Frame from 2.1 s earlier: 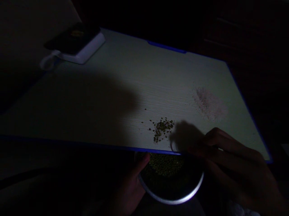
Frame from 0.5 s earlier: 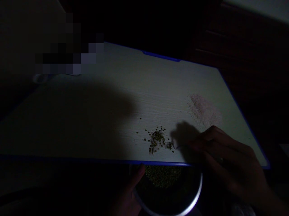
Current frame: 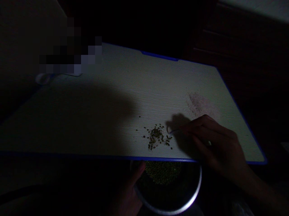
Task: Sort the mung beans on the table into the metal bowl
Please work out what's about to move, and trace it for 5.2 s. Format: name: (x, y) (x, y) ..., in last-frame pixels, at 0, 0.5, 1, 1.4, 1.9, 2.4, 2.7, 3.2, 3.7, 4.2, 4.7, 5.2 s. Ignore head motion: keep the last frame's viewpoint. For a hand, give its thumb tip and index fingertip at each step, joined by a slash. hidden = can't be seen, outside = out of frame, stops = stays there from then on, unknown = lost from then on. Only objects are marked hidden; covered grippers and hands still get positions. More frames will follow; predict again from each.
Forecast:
small clear plastic spoon: (176, 130) (180, 144) (180, 143) (181, 137) (184, 146) (178, 157) (180, 144) (182, 142) (182, 144) (178, 146) (177, 148) (173, 154)
left hand: (143, 162)/(149, 153) (142, 162)/(146, 158) (142, 164)/(147, 161) (145, 161)/(146, 154) (143, 161)/(149, 148) (144, 162)/(146, 159) (145, 161)/(147, 160) (144, 164)/(146, 158) (144, 162)/(148, 157) (143, 168)/(142, 162) (143, 162)/(147, 156) (144, 162)/(148, 151)
right hand: (192, 135)/(183, 133) (203, 148)/(191, 144) (200, 148)/(188, 144) (202, 144)/(191, 141) (205, 150)/(193, 148) (200, 162)/(186, 154) (201, 151)/(189, 149) (204, 148)/(193, 145) (205, 151)/(193, 148) (199, 152)/(187, 147) (197, 152)/(185, 150) (194, 158)/(181, 155)

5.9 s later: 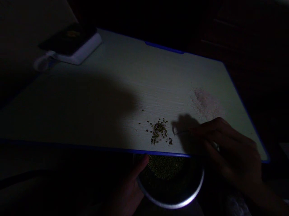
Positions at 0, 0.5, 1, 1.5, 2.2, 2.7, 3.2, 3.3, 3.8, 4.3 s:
small clear plastic spoon: (182, 131) (176, 142) (176, 151) (181, 130) (177, 144) (175, 141) (170, 139) (169, 144) (168, 150) (167, 149)
right hand: (201, 139)/(191, 135) (200, 149)/(186, 143) (199, 156)/(185, 153) (200, 140)/(192, 136) (199, 150)/(187, 146) (194, 148)/(183, 143) (189, 144)/(178, 142) (191, 148)/(178, 143) (194, 159)/(179, 152) (193, 159)/(178, 154)

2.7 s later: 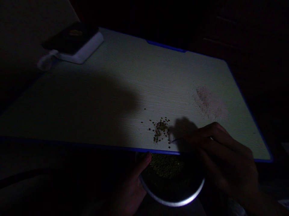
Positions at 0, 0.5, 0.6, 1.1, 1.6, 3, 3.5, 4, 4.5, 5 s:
small clear plastic spoon: (177, 140) (172, 138) (172, 143) (170, 148) (170, 148) (186, 135) (182, 136) (185, 144) (185, 144) (179, 140)
left hand: (148, 154)/(148, 152) (147, 155)/(149, 149) (148, 155)/(149, 149) (147, 154)/(148, 149) (149, 155)/(151, 147) (149, 154)/(153, 148) (152, 152)/(153, 153) (151, 155)/(154, 152) (152, 154)/(155, 150) (150, 153)/(155, 143)
right hand: (197, 147)/(186, 142) (192, 143)/(180, 140) (193, 147)/(181, 142) (197, 158)/(182, 151) (196, 157)/(181, 153) (213, 144)/(204, 140) (203, 142)/(193, 141) (209, 151)/(197, 147) (204, 153)/(193, 147) (199, 148)/(187, 144)

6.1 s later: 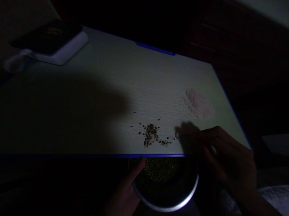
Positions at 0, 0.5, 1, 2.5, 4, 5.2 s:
small clear plastic spoon: (184, 135) (177, 141) (172, 141) (176, 149) (173, 154) (166, 147)
left hand: (142, 158)/(149, 148) (143, 157)/(150, 141) (141, 159)/(147, 147) (144, 157)/(146, 143) (145, 158)/(148, 147) (143, 160)/(145, 153)
right hand: (201, 145)/(193, 141) (197, 146)/(186, 144) (193, 144)/(179, 142) (196, 156)/(185, 150) (198, 159)/(185, 156) (190, 151)/(178, 148)

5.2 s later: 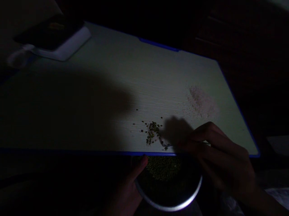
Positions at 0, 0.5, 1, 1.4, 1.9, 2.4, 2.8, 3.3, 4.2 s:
small clear plastic spoon: (169, 145) (176, 138) (174, 147) (175, 150) (172, 143) (172, 144) (170, 148) (172, 151) (172, 147)
left hand: (144, 158)/(147, 151) (144, 155)/(150, 141) (144, 157)/(147, 145) (143, 156)/(150, 144) (143, 156)/(144, 155) (145, 157)/(148, 151) (140, 158)/(145, 153) (144, 157)/(150, 146) (142, 157)/(146, 152)
right hand: (193, 150)/(181, 146) (195, 144)/(186, 141) (197, 153)/(185, 148) (198, 156)/(185, 149) (194, 148)/(182, 147) (194, 150)/(181, 147) (193, 152)/(180, 149) (195, 155)/(183, 151) (193, 151)/(181, 148)

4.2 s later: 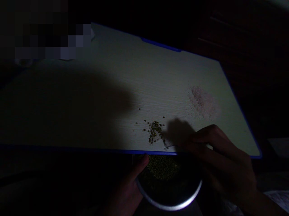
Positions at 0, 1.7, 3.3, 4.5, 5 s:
metal bowl: (168, 178) (163, 178) (143, 188) hidden (172, 178)
small clear plastic spoon: (173, 146) (172, 130) (135, 102) (188, 129) (185, 139)
pile of green mung beans: (155, 130) (155, 130) (155, 128) (161, 139) (161, 139)
left hand: (143, 156)/(147, 151) (141, 156)/(148, 146) (137, 200)/(143, 173) unknown
right hand: (194, 151)/(182, 147) (188, 138)/(178, 135) (140, 100)/(137, 99) (208, 131)/(199, 132) (204, 139)/(193, 142)

